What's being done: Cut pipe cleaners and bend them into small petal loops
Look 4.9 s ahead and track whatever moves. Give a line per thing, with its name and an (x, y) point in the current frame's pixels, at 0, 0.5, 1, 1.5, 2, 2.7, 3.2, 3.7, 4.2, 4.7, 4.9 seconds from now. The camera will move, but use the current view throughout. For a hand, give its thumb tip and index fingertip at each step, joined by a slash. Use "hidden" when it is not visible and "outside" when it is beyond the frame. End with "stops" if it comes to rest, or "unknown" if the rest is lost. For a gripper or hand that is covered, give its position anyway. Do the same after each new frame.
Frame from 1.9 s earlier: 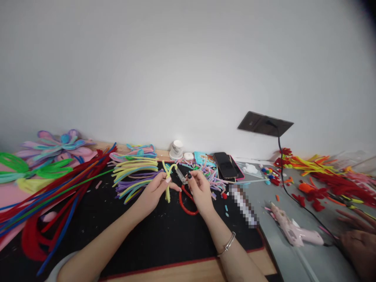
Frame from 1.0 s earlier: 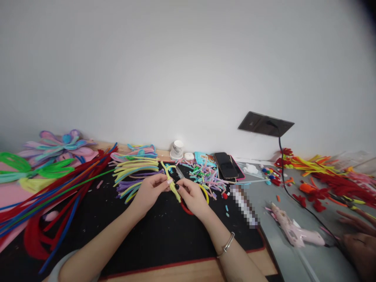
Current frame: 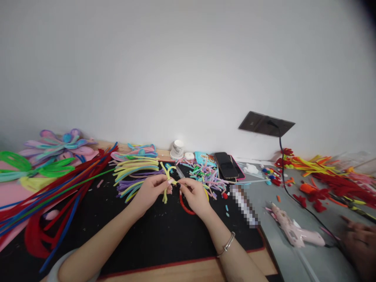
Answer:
yellow pipe cleaner bundle: (170, 182) (172, 188) (173, 190) (173, 192) (174, 195) (172, 189) (174, 184) (178, 186) stops
left hand: (173, 181)/(174, 184) (176, 189)/(175, 198) (178, 194)/(178, 199) (176, 190)/(181, 186) (177, 188)/(182, 189) (174, 184)/(174, 185) (173, 182)/(170, 187) (177, 188)/(173, 190) (176, 185)/(172, 189) stops
right hand: (181, 185)/(175, 186) (180, 186)/(175, 182) (177, 191)/(173, 191) (180, 189)/(177, 193) (176, 197)/(180, 194) (179, 187)/(175, 187) (183, 185)/(180, 188) (181, 186)/(181, 194) (185, 179)/(186, 188) (189, 177)/(188, 186) (188, 177)/(189, 188)

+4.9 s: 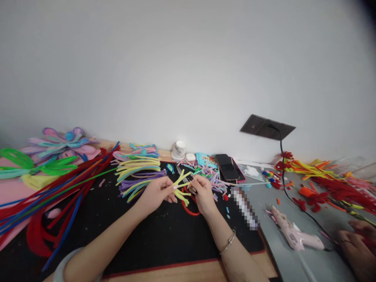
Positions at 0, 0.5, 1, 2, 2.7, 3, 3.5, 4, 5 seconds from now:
yellow pipe cleaner bundle: (179, 188) (177, 186) (176, 183) (175, 178) (172, 178) (171, 177) (175, 180) stops
left hand: (178, 186)/(174, 191) (177, 184)/(171, 189) (176, 182)/(171, 187) (177, 181)/(171, 185) (175, 180)/(172, 190) (174, 179)/(171, 188) (179, 183)/(176, 191) (178, 182)/(175, 192) (179, 183)/(173, 198)
right hand: (190, 178)/(191, 189) (195, 175)/(195, 182) (182, 186)/(184, 192) (184, 182)/(185, 192) (186, 181)/(187, 187) (186, 180)/(187, 186) (182, 184)/(183, 185) (183, 183)/(187, 189) (179, 186)/(182, 189)

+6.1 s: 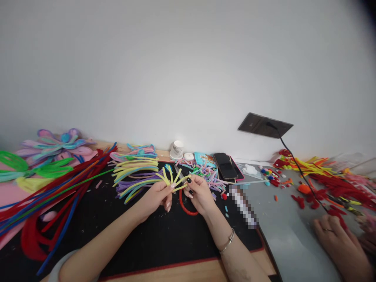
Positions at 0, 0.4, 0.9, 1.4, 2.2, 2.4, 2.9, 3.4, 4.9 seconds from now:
yellow pipe cleaner bundle: (174, 183) (175, 183) (180, 197) (177, 186) (175, 187) (175, 192) (176, 202) (179, 203) (178, 187)
left hand: (178, 185)/(169, 198) (177, 186)/(171, 197) (181, 201)/(176, 206) (178, 190)/(174, 198) (181, 195)/(176, 207) (183, 203)/(176, 214) (181, 217)/(170, 228) (181, 216)/(172, 225) (171, 185)/(174, 185)
right hand: (188, 180)/(190, 186) (193, 177)/(195, 183) (189, 178)/(183, 182) (191, 173)/(182, 182) (180, 185)/(182, 189) (177, 190)/(180, 193) (173, 201)/(177, 200) (175, 197)/(177, 197) (182, 181)/(183, 189)

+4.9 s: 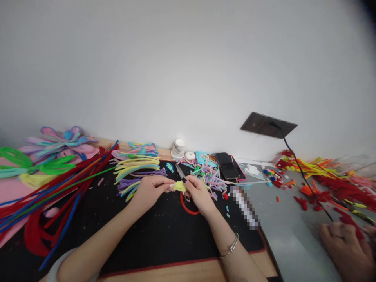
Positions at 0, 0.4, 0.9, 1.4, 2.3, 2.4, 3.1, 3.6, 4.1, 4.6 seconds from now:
left hand: (172, 184)/(175, 184) (173, 185)/(177, 186) (177, 188)/(177, 183) (178, 189)/(176, 196) (178, 187)/(174, 200) (178, 187)/(173, 200) (179, 191)/(174, 206) (173, 196)/(171, 202) (173, 194)/(171, 199) (173, 196)/(172, 198)
right hand: (183, 180)/(184, 188) (183, 180)/(181, 186) (183, 182)/(184, 184) (183, 185)/(181, 187) (183, 184)/(181, 187) (183, 184)/(182, 187) (183, 180)/(183, 190) (177, 187)/(180, 201) (177, 186)/(181, 198) (178, 186)/(184, 198)

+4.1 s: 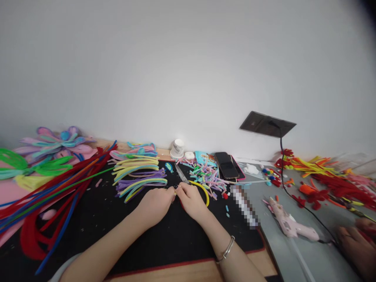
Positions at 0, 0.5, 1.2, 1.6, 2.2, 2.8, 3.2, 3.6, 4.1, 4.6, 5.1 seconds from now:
yellow pipe cleaner bundle: (175, 191) (176, 194) (176, 197) (168, 207) (179, 195) (173, 209) (179, 195) (178, 197) (169, 206) (170, 188) (169, 183)
scissors with red and yellow handles: (187, 183) (187, 183) (187, 183) (187, 183) (187, 183) (187, 183) (187, 183) (187, 183) (187, 183) (188, 184) (200, 190)
left hand: (172, 194)/(170, 199) (173, 196)/(172, 198) (174, 198)/(172, 206) (181, 193)/(175, 207) (175, 196)/(172, 202) (183, 197)/(178, 212) (174, 197)/(173, 202) (177, 198)/(174, 208) (181, 194)/(177, 208) (174, 181)/(179, 186) (174, 178)/(174, 182)
right hand: (177, 186)/(180, 198) (178, 186)/(184, 198) (179, 190)/(183, 198) (182, 186)/(188, 198) stops

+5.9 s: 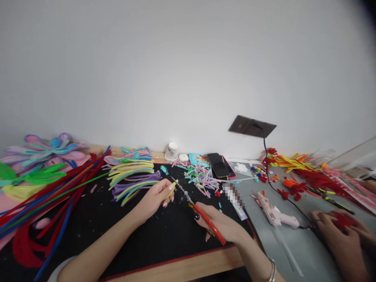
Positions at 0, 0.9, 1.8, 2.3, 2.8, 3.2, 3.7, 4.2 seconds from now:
yellow pipe cleaner bundle: (172, 187) (174, 194) (174, 194) (177, 194) (176, 192) (176, 186) (176, 185) (171, 178)
scissors with red and yellow handles: (196, 208) (195, 208) (195, 210) (197, 211) (203, 201) (193, 190) (190, 186) (190, 186)
left hand: (174, 184)/(172, 193) (180, 190)/(176, 197) (180, 189)/(176, 196) (182, 190)/(177, 198) (183, 188)/(178, 196) (178, 188)/(182, 184) (176, 181)/(174, 185) (170, 174)/(170, 179)
right hand: (194, 218)/(196, 220) (192, 215)/(199, 226) (190, 215)/(196, 224) (190, 220)/(198, 229) (195, 201)/(204, 215) (196, 193)/(199, 193) (182, 182)/(185, 190) (180, 179)/(179, 187)

